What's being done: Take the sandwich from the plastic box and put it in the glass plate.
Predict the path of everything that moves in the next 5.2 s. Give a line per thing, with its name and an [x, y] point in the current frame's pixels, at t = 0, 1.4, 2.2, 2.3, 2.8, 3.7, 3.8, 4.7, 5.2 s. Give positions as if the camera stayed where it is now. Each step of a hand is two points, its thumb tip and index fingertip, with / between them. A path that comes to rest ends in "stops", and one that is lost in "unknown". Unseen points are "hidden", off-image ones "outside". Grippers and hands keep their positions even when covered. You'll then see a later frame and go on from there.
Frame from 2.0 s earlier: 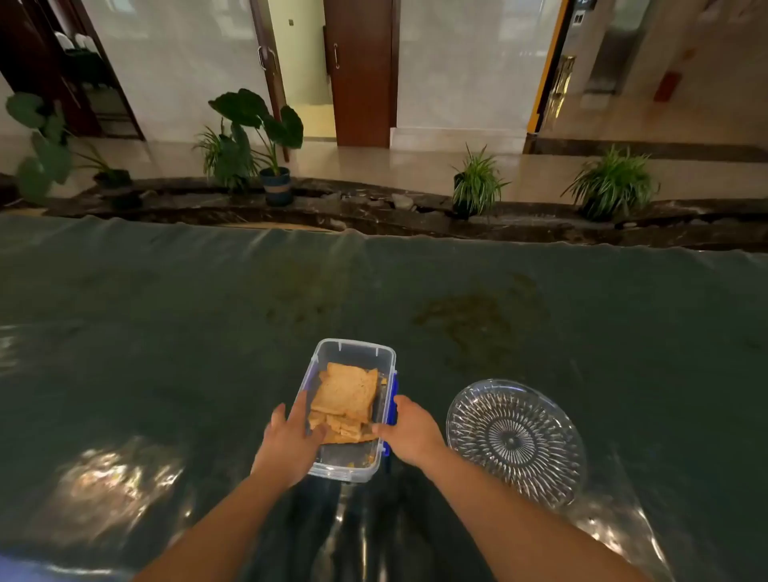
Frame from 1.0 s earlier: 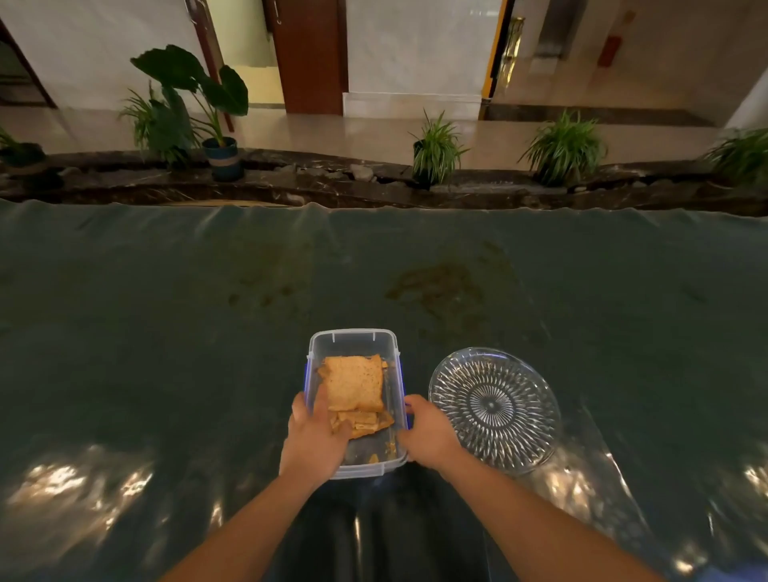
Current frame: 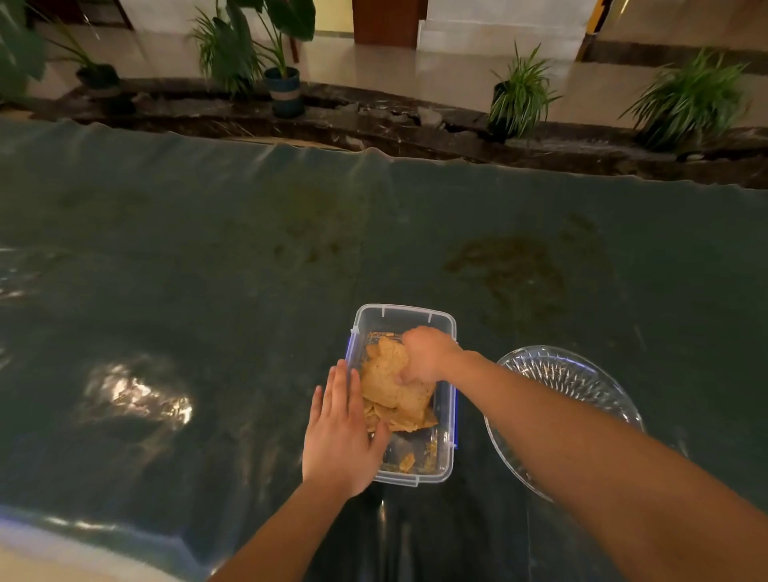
clear plastic box with blue clips: [402, 394] [402, 394] [402, 394] [402, 394] [402, 394] [402, 394] [402, 394] [403, 383] [389, 375]
bread slice: [395, 377] [574, 419] stops
bread slice: hidden [404, 386] [397, 388] [397, 388] [399, 403] [441, 340] [466, 330] [588, 406] [575, 403]
bread slice: hidden [426, 420] [426, 420] [426, 420] [417, 441] [428, 387] [449, 381] [565, 444] [552, 440]
left hand: [381, 415]/[349, 368] [390, 413]/[362, 371] [386, 414]/[363, 371] [385, 414]/[364, 371] [386, 413]/[363, 371] [394, 414]/[365, 364] [395, 414]/[366, 364] [373, 401]/[359, 354] [325, 398]/[335, 354]
right hand: [393, 381]/[405, 352] [578, 418]/[593, 409] [408, 380]/[407, 359] [402, 384]/[405, 366] [393, 404]/[402, 378] [439, 339]/[444, 320] [461, 331]/[466, 312] [589, 408]/[603, 398] [576, 409]/[595, 396]

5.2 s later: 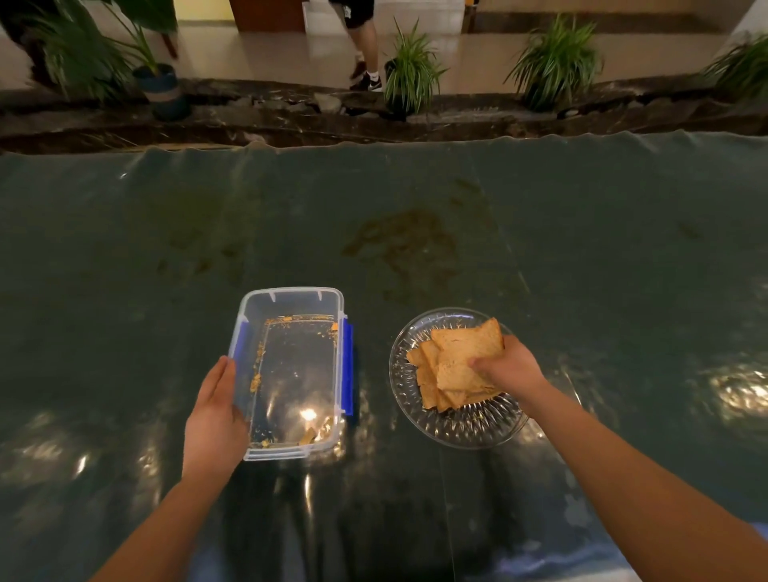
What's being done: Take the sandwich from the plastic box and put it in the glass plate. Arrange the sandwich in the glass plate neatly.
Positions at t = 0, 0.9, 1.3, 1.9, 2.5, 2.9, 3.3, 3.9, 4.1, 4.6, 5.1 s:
clear plastic box with blue clips: [292, 372] [249, 364] stops
bread slice: [432, 364] [432, 364] [454, 360] hidden hidden hidden hidden [490, 383] [490, 394] [490, 410] [495, 393]
bread slice: [424, 379] [424, 379] [433, 375] hidden hidden hidden hidden [468, 319] stops
bread slice: [468, 356] [466, 357] [465, 357] [464, 358] [475, 344] [472, 335] [474, 332] [481, 367] [478, 376] [477, 387] [476, 389]
bread slice: [456, 395] [453, 395] [455, 395] [452, 393] [439, 352] [438, 342] [438, 333] [440, 362] [437, 369] [439, 381] [439, 377]
left hand: [223, 412]/[227, 364] [291, 374]/[283, 338] [426, 374]/[434, 358] [438, 362]/[442, 349] [449, 363]/[450, 334] [444, 352]/[447, 321] [448, 350]/[452, 323] [443, 388]/[441, 350] [441, 397]/[443, 360] [448, 401]/[460, 375] [444, 380]/[448, 370]
right hand: [470, 361]/[486, 346] [472, 359]/[486, 347] [482, 353]/[497, 347] [470, 360]/[491, 341] [481, 348]/[500, 335] [478, 339]/[496, 327] [479, 335]/[497, 322] [487, 372]/[505, 353] [485, 380]/[504, 360] [486, 390]/[502, 371] [486, 388]/[501, 373]

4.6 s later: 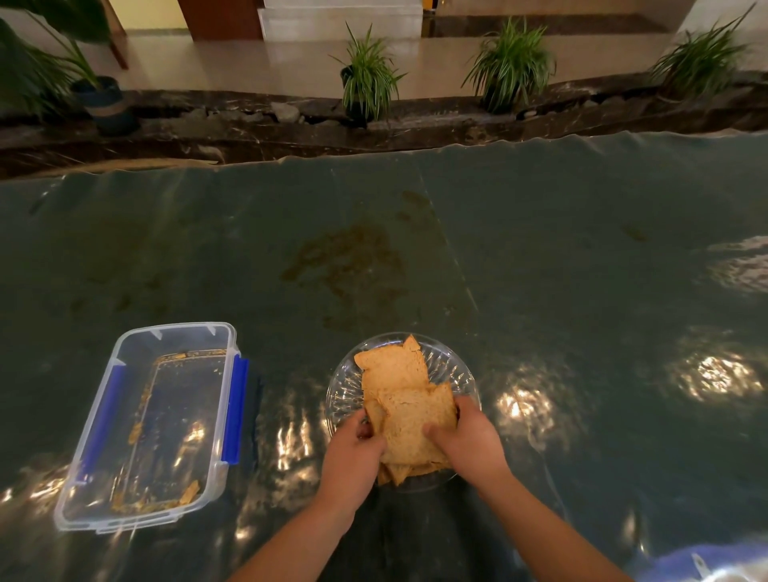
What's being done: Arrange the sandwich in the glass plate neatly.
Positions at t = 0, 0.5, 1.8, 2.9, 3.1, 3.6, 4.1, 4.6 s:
bread slice: [402, 472] [408, 451] stops
bread slice: [415, 424] [417, 423] [437, 386] [431, 386] [430, 387] [439, 388] stops
bread slice: [377, 418] [376, 414] [358, 406] [367, 397] stops
left hand: [383, 442]/[395, 414] [380, 418]/[383, 408] [323, 387]/[320, 373] [350, 389]/[336, 379] [348, 400]/[335, 379] [385, 463]/[388, 437] [393, 467]/[394, 436] [355, 432]/[344, 399]
right hand: [426, 424]/[446, 400] [427, 422]/[444, 403] [459, 374]/[459, 365] [458, 383]/[461, 352] [455, 386]/[455, 354] [440, 448]/[434, 433] [443, 446]/[436, 428] [446, 446]/[437, 432]

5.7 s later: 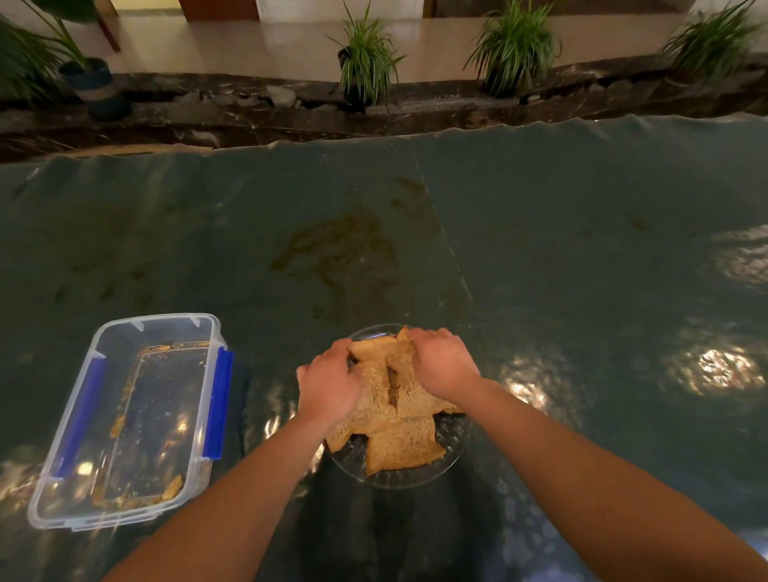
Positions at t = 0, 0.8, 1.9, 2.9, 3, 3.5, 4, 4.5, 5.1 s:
left hand: [354, 364]/[356, 344] [334, 383]/[324, 350] [328, 403]/[331, 369] [351, 442]/[339, 387] [353, 444]/[343, 387] [339, 456]/[341, 395] [346, 457]/[343, 401] [364, 472]/[353, 417] [369, 468]/[348, 408]
right hand: [425, 352]/[410, 328] [458, 377]/[459, 353] [455, 392]/[451, 367] [434, 436]/[434, 422] [425, 456]/[431, 446] [427, 459]/[433, 451] [437, 449]/[438, 450] [432, 420]/[437, 392] [441, 406]/[452, 373]

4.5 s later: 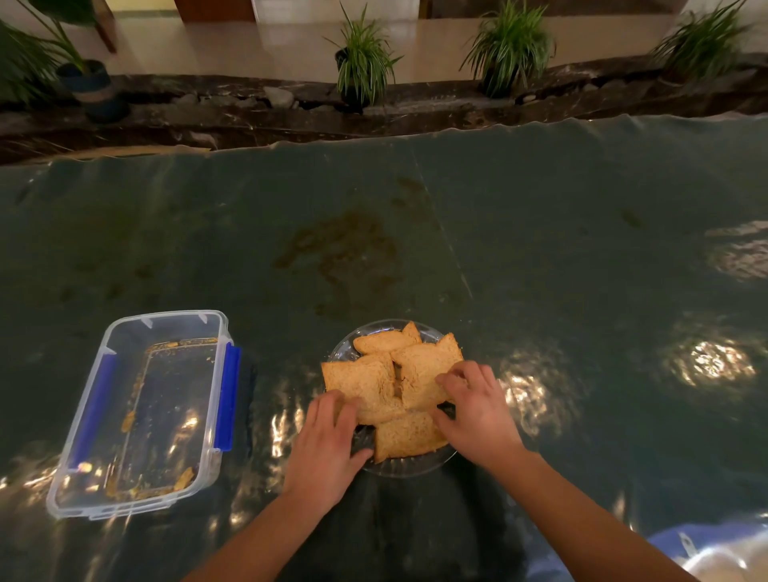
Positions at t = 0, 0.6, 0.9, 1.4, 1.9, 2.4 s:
left hand: [370, 461]/[358, 409] [374, 457]/[353, 401] [374, 455]/[354, 397] [351, 425]/[334, 379] [350, 407]/[355, 361] [334, 409]/[312, 364]
right hand: [435, 410]/[439, 384] [443, 397]/[453, 365] [440, 398]/[450, 366] [444, 392]/[454, 363] [434, 391]/[449, 359] [469, 383]/[461, 361]

